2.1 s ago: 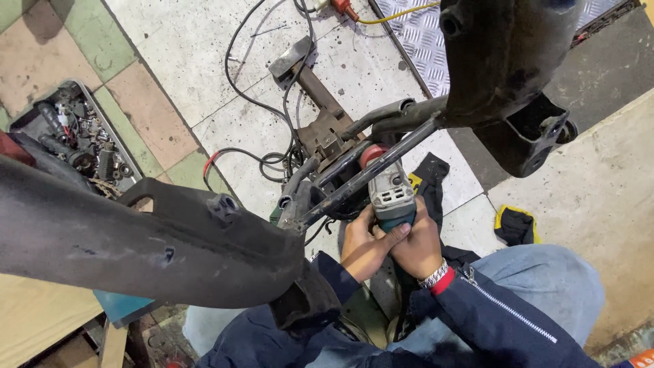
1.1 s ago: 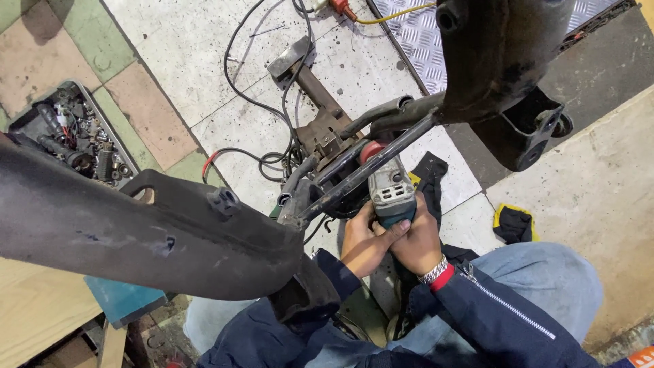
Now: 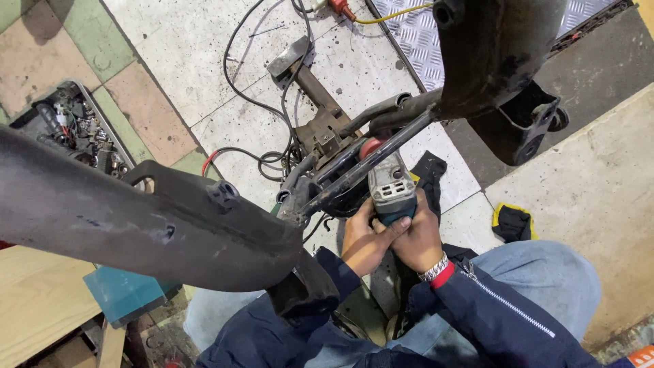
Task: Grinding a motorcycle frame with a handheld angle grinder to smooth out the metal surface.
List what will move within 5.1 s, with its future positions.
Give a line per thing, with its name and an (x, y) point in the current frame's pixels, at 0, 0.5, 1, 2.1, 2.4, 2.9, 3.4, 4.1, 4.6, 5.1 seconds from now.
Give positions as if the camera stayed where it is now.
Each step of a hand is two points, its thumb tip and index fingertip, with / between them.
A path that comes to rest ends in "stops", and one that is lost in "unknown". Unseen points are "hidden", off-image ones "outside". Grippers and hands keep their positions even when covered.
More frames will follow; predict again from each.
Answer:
teal and grey angle grinder with red cup brush: (391, 192) (375, 196) (376, 196) (376, 196) (377, 195) (381, 193) (386, 194) (390, 192) stops
left hand: (410, 218)/(390, 197) (395, 219)/(377, 199) (394, 219)/(375, 202) (398, 219)/(369, 195) (398, 218)/(375, 195) (401, 219)/(380, 194) (404, 218)/(383, 196) (407, 219)/(390, 194) stops
right hand: (374, 216)/(398, 193) (361, 223)/(384, 194) (360, 219)/(380, 195) (364, 215)/(383, 192) (364, 218)/(385, 193) (367, 216)/(388, 188) (367, 212)/(391, 187) (374, 214)/(395, 187) stops

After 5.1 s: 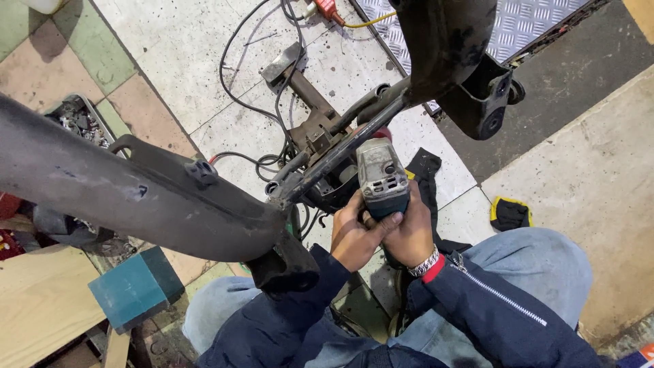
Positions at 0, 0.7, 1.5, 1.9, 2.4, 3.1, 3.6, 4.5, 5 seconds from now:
teal and grey angle grinder with red cup brush: (384, 189) (379, 185) (383, 187) (384, 187) (383, 186) (385, 181) (376, 180) (381, 177) (382, 175)
left hand: (403, 216)/(382, 188) (397, 210)/(380, 185) (401, 213)/(380, 185) (402, 215)/(381, 183) (401, 214)/(382, 185) (404, 209)/(383, 178) (395, 204)/(373, 183) (400, 202)/(375, 181) (402, 199)/(375, 178)

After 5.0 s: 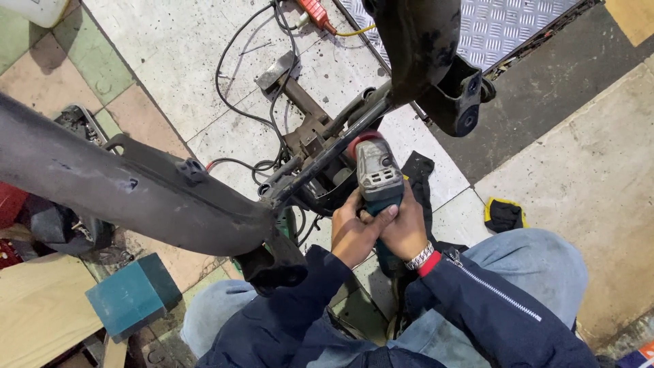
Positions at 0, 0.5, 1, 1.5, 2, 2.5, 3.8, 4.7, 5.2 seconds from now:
teal and grey angle grinder with red cup brush: (380, 183) (382, 183) (384, 184) (386, 182) (391, 185) (386, 187) (377, 188) (396, 186) (395, 183)
left hand: (399, 206)/(374, 186) (400, 205)/(370, 183) (403, 208)/(373, 180) (406, 208)/(377, 181) (408, 210)/(378, 179) (403, 212)/(377, 183) (398, 216)/(377, 187) (415, 212)/(384, 183) (417, 208)/(381, 182)
right hand: (359, 212)/(385, 186) (359, 210)/(386, 185) (362, 212)/(388, 183) (367, 213)/(393, 181) (369, 215)/(398, 178) (365, 216)/(390, 184) (359, 217)/(383, 182) (369, 209)/(393, 182) (367, 209)/(387, 182)

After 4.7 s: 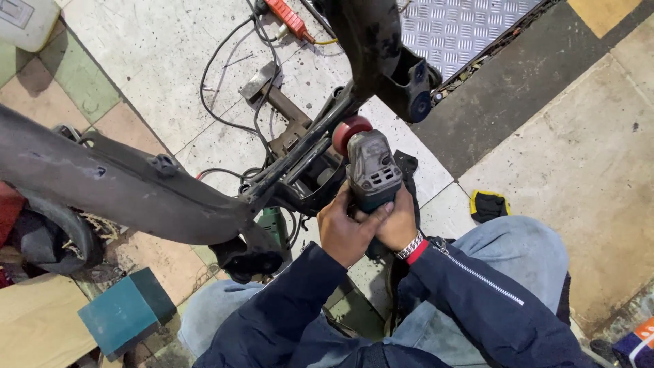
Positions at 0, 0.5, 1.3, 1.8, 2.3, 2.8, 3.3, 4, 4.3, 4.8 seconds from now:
teal and grey angle grinder with red cup brush: (376, 182) (375, 179) (377, 167) (374, 163) (380, 162) (376, 164) (374, 160) (356, 199) (350, 208) (349, 203)
left hand: (394, 204)/(363, 179) (395, 200)/(361, 178) (400, 190)/(365, 167) (397, 189)/(362, 169) (402, 185)/(368, 165) (398, 188)/(366, 161) (397, 184)/(356, 161) (375, 223)/(341, 190) (373, 234)/(338, 201) (371, 232)/(336, 201)
right hand: (354, 207)/(376, 179) (352, 207)/(369, 179) (367, 187)/(371, 168) (353, 195)/(368, 168) (356, 189)/(375, 164) (368, 181)/(374, 158) (358, 185)/(370, 165) (332, 220)/(358, 193) (325, 236)/(352, 201) (333, 238)/(353, 198)

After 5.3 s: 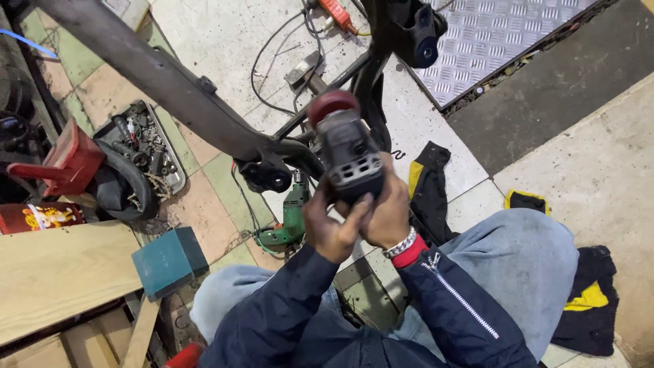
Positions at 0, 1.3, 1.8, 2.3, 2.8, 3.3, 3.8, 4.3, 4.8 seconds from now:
teal and grey angle grinder with red cup brush: (354, 169) (392, 154) (348, 190) (339, 181) stops
left hand: (371, 198)/(343, 170) (396, 181)/(363, 155) (354, 207)/(339, 202) (343, 194)/(325, 187) (346, 200)/(320, 186) (344, 198)/(318, 182) (344, 203)/(319, 187) stops
right hand: (339, 196)/(361, 164) (356, 203)/(359, 177) (338, 217)/(352, 199) (331, 204)/(346, 197) (321, 205)/(341, 194) (323, 207)/(341, 195) (322, 208)/(337, 194) (318, 207)/(337, 193) (315, 209)/(333, 194)

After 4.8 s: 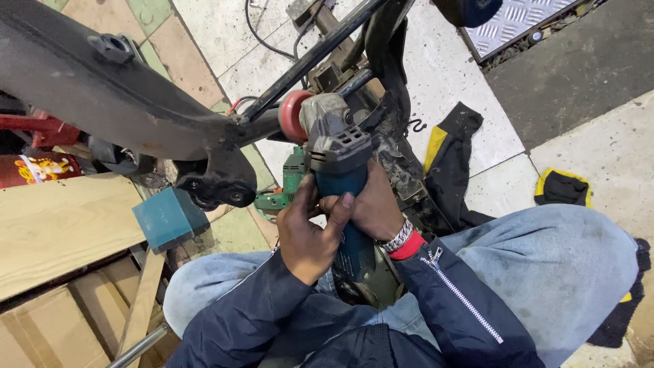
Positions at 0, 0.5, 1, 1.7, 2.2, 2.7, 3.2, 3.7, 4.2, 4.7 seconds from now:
teal and grey angle grinder with red cup brush: (339, 160) (338, 167) (328, 176) (302, 190) (312, 179) (319, 172) (319, 184) (319, 184) (317, 184) (345, 173)
left hand: (354, 196)/(317, 169) (356, 207)/(313, 171) (349, 221)/(299, 181) (306, 245)/(267, 211) (312, 226)/(287, 190) (321, 209)/(289, 177) (316, 228)/(289, 191) (319, 229)/(287, 194) (317, 236)/(281, 196) (342, 204)/(321, 182)
right hand: (314, 196)/(337, 172) (318, 204)/(338, 180) (311, 219)/(331, 190) (282, 244)/(305, 212) (290, 227)/(312, 197) (299, 211)/(318, 184) (297, 217)/(315, 190) (300, 217)/(319, 190) (302, 218)/(319, 190) (336, 195)/(348, 169)

